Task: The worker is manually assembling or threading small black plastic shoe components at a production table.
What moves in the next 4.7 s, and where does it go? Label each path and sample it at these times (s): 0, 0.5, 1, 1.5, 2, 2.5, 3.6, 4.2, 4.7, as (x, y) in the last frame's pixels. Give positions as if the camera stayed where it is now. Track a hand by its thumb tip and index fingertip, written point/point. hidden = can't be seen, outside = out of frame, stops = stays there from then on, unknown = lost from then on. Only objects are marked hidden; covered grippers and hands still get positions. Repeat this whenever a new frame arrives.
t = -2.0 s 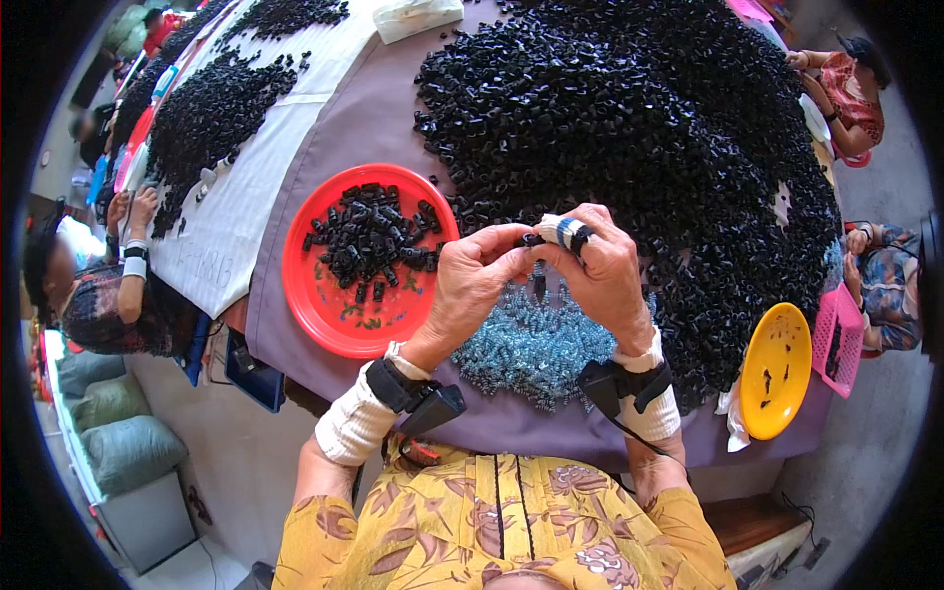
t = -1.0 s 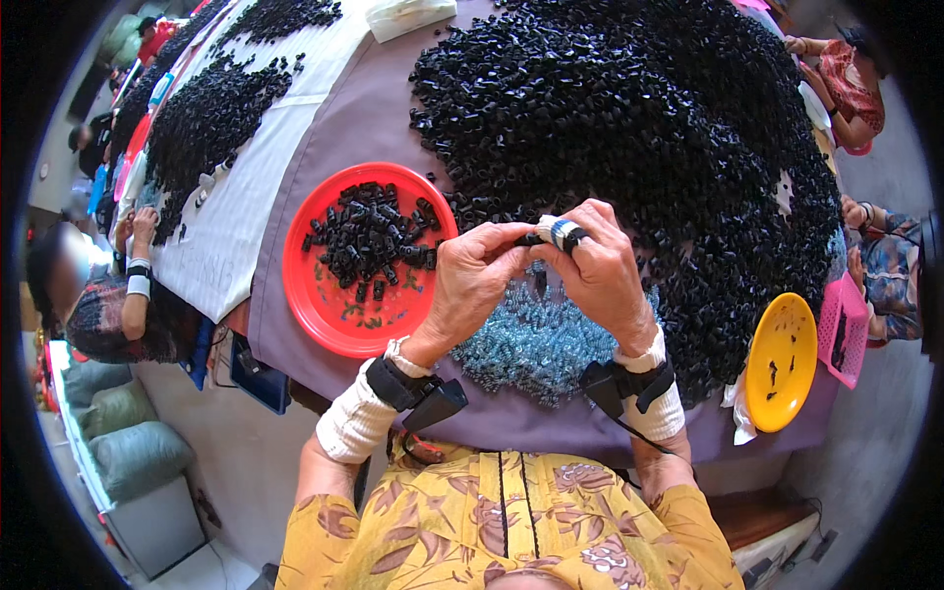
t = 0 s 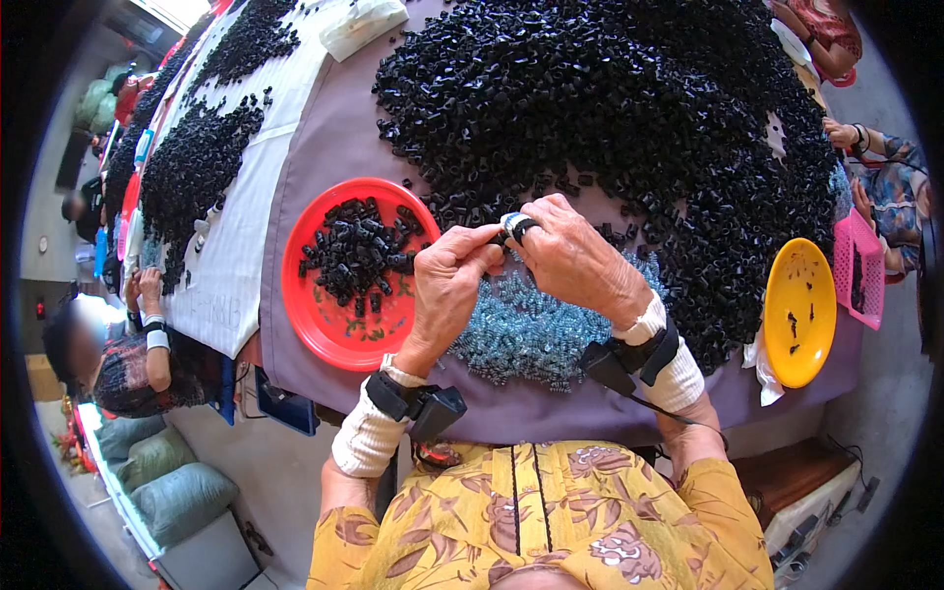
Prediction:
small black plastic assembly: (499, 236) (504, 237) (511, 242) (504, 245) (394, 237) hidden hidden hidden hidden
small black plastic shell: hidden hidden hidden hidden hidden (536, 223) (488, 223) (493, 232) (498, 234)
left hand: (492, 248)/(499, 227) (499, 242)/(506, 227) (494, 236)/(514, 243) (491, 235)/(514, 243) (371, 238)/(399, 251) (500, 233)/(503, 227) (470, 222)/(485, 219) (476, 231)/(490, 223) (481, 234)/(493, 225)
right hand: (528, 249)/(524, 244) (523, 252)/(529, 244) (507, 253)/(533, 241) (507, 262)/(530, 237) (564, 218)/(570, 214) (543, 233)/(555, 226) (547, 251)/(545, 254) (563, 239)/(566, 234) (544, 251)/(553, 241)

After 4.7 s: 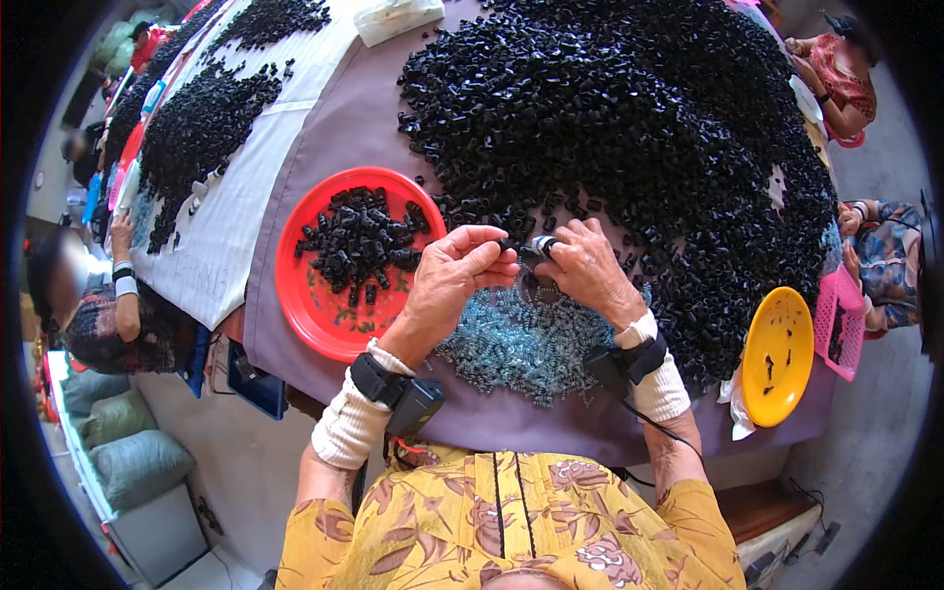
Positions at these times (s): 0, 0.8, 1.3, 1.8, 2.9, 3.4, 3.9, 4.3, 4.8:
small black plastic shell: (506, 245) (518, 250) (509, 248) (512, 252) (514, 249) (518, 248) (492, 239) (486, 233) (498, 230)
small translucent blue insert: hidden (540, 230) (521, 243) (512, 246) (517, 243) hidden hidden hidden hidden
left hand: (490, 242)/(502, 235) (508, 251)/(514, 236) (507, 251)/(509, 239) (517, 264)/(516, 244) (516, 260)/(517, 242) (518, 258)/(521, 242) (494, 248)/(499, 232) (486, 242)/(492, 229) (494, 230)/(505, 227)
right hand: (543, 268)/(553, 259) (551, 238)/(550, 227) (529, 243)/(530, 228) (517, 245)/(521, 230) (525, 250)/(527, 238) (533, 246)/(532, 233) (593, 216)/(599, 218) (539, 242)/(549, 221) (587, 233)/(589, 229)

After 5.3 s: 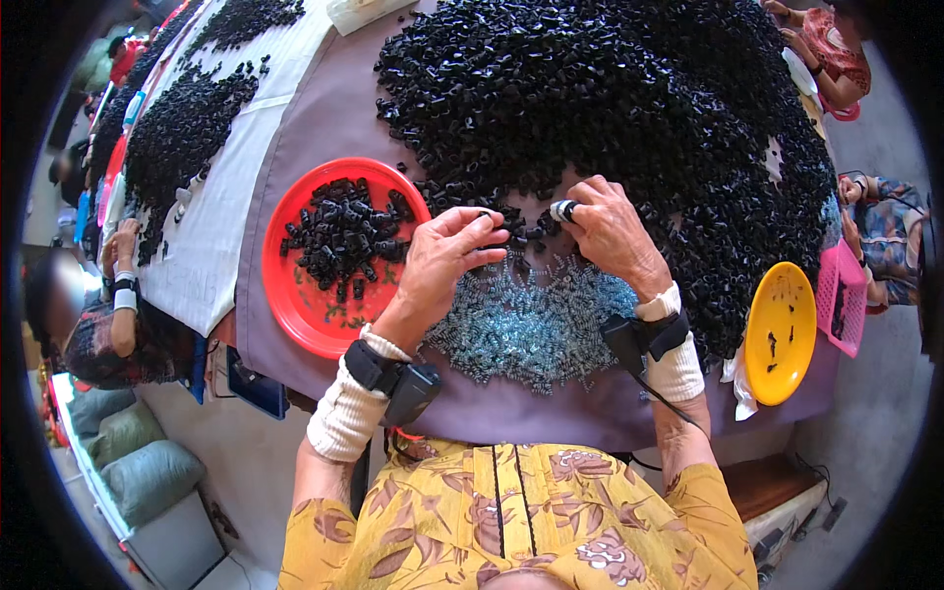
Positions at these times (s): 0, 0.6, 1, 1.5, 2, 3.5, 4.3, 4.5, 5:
small black plastic shell: (485, 215) (475, 221) (479, 220) (508, 205) (505, 207) (508, 219) (502, 219) (501, 224) (500, 235)
small black plastic cap: hidden hidden hidden (541, 209) (523, 215) (519, 216) (511, 215) (509, 222) (506, 233)
left hand: (483, 216)/(494, 215) (469, 221)/(481, 220) (474, 225)/(485, 219) (506, 211)/(520, 198) (505, 214)/(513, 199) (508, 230)/(514, 207) (496, 233)/(504, 211) (496, 237)/(504, 215) (492, 250)/(501, 230)
right hand: (568, 221)/(566, 219) (573, 214)/(576, 212) (551, 217)/(555, 217) (546, 212)/(539, 195) (533, 220)/(536, 200) (527, 224)/(536, 207) (523, 228)/(533, 218) (524, 236)/(529, 229) (530, 246)/(527, 243)

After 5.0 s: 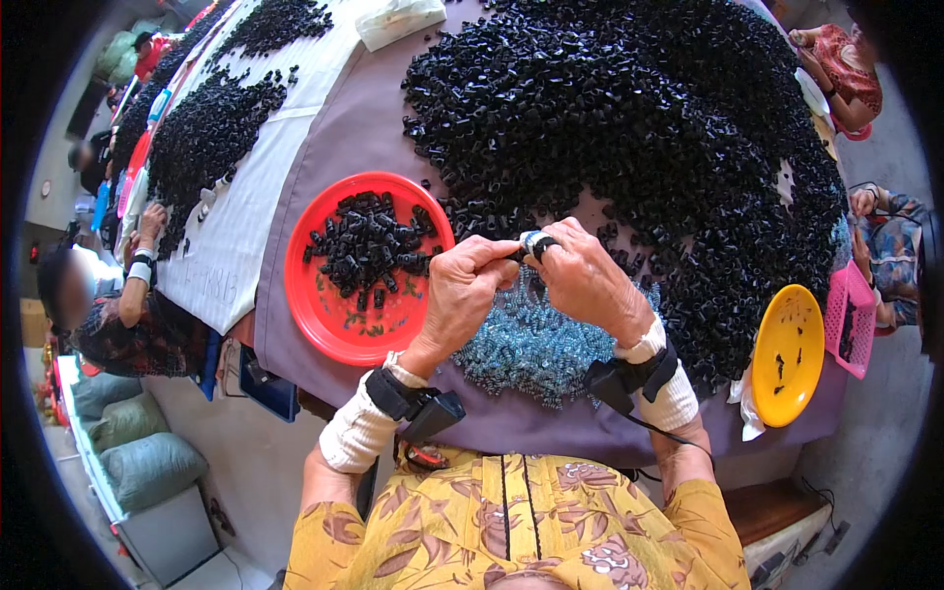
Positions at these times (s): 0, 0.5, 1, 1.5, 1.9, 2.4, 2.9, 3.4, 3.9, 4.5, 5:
left hand: (508, 267)/(518, 248) (508, 252)/(517, 240) (505, 244)/(524, 254) (505, 247)/(526, 256) (505, 251)/(521, 256) (506, 251)/(525, 264) (418, 237)/(440, 246) (384, 230)/(407, 247) (428, 227)/(443, 244) (453, 232)/(464, 248) (468, 240)/(480, 257)
right hand: (545, 264)/(541, 261) (525, 262)/(535, 251) (517, 259)/(539, 247) (515, 265)/(537, 253) (519, 268)/(539, 264) (511, 275)/(533, 267) (534, 164)/(541, 171) (534, 175)/(547, 174) (761, 250)/(769, 258) (725, 233)/(730, 237) (576, 213)/(579, 214)

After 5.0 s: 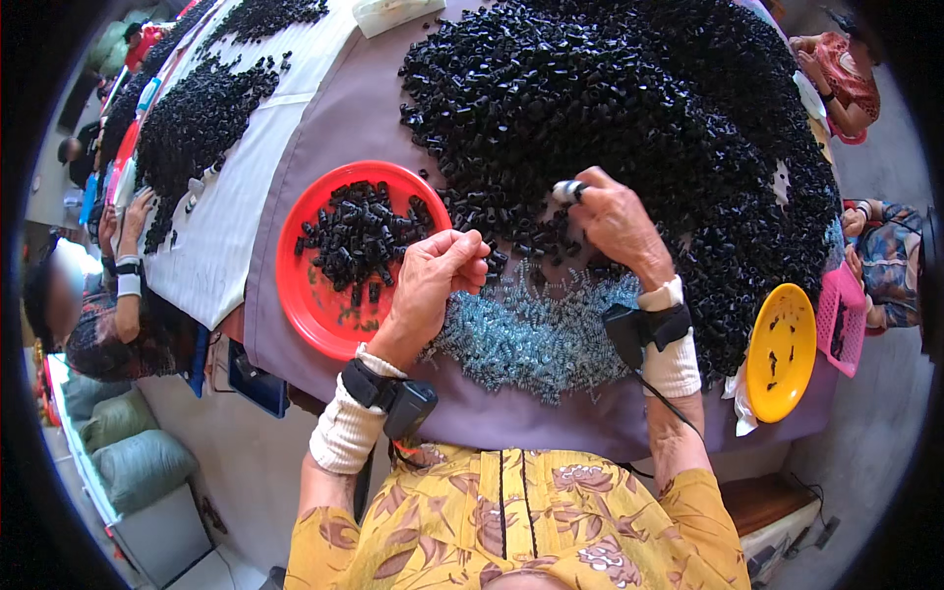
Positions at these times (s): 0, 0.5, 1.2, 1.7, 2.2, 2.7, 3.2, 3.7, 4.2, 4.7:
small black plastic shell: hidden hidden hidden (543, 235) (510, 239) (513, 242) (516, 245) (519, 254) (499, 247) (498, 249)
left hand: (468, 233)/(479, 251) (491, 235)/(499, 253) (500, 236)/(508, 255) (525, 233)/(531, 225) (497, 235)/(508, 231) (503, 245)/(513, 235) (510, 247)/(519, 240) (523, 261)/(523, 251) (500, 253)/(501, 244) (498, 256)/(502, 244)
right hand: (576, 207)/(579, 208) (591, 224)/(601, 225) (571, 217)/(580, 218) (552, 236)/(559, 235) (582, 265)/(585, 269) (589, 254)/(599, 257) (577, 270)/(577, 273) (555, 269)/(572, 269) (553, 272)/(564, 269) (542, 267)/(544, 268)

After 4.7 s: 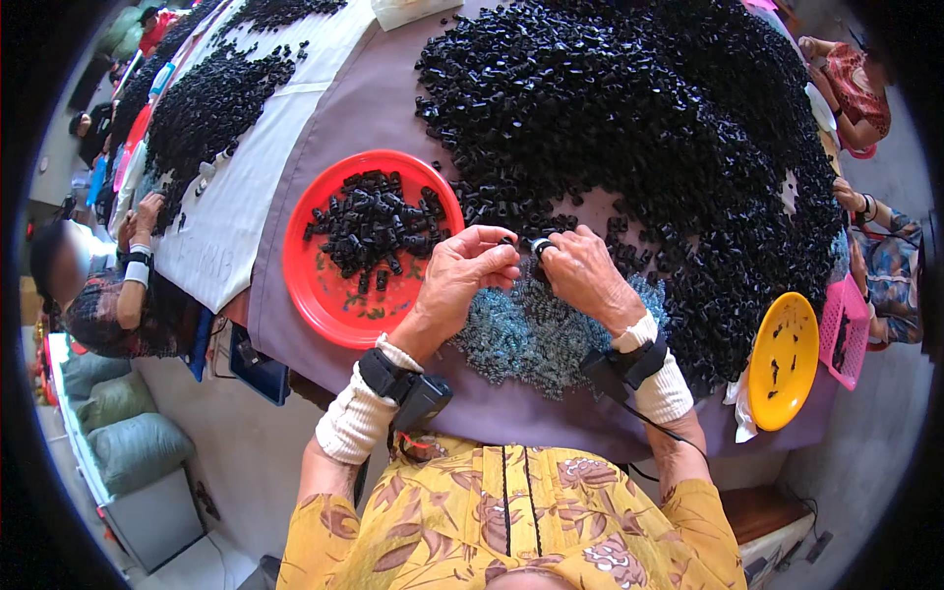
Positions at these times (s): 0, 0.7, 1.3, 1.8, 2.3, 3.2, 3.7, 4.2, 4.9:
small black plastic shell: (507, 242) (515, 241) (512, 243) (470, 227) (468, 228) (465, 229) (500, 228) (504, 234) (524, 234)
small black plastic piece: hidden hidden hidden hidden hidden (483, 137) hidden hidden (764, 363)
left hand: (507, 249)/(511, 237) (519, 247)/(522, 235) (518, 251)/(524, 233) (471, 235)/(475, 219) unknown
right hand: (550, 263)/(552, 264) (536, 254)/(544, 254) (529, 242)/(536, 238) (479, 157)/(485, 156) (457, 151)/(458, 153) (497, 154)/(518, 155) (796, 324)/(799, 330) (741, 235)/(747, 241) (594, 235)/(600, 237)

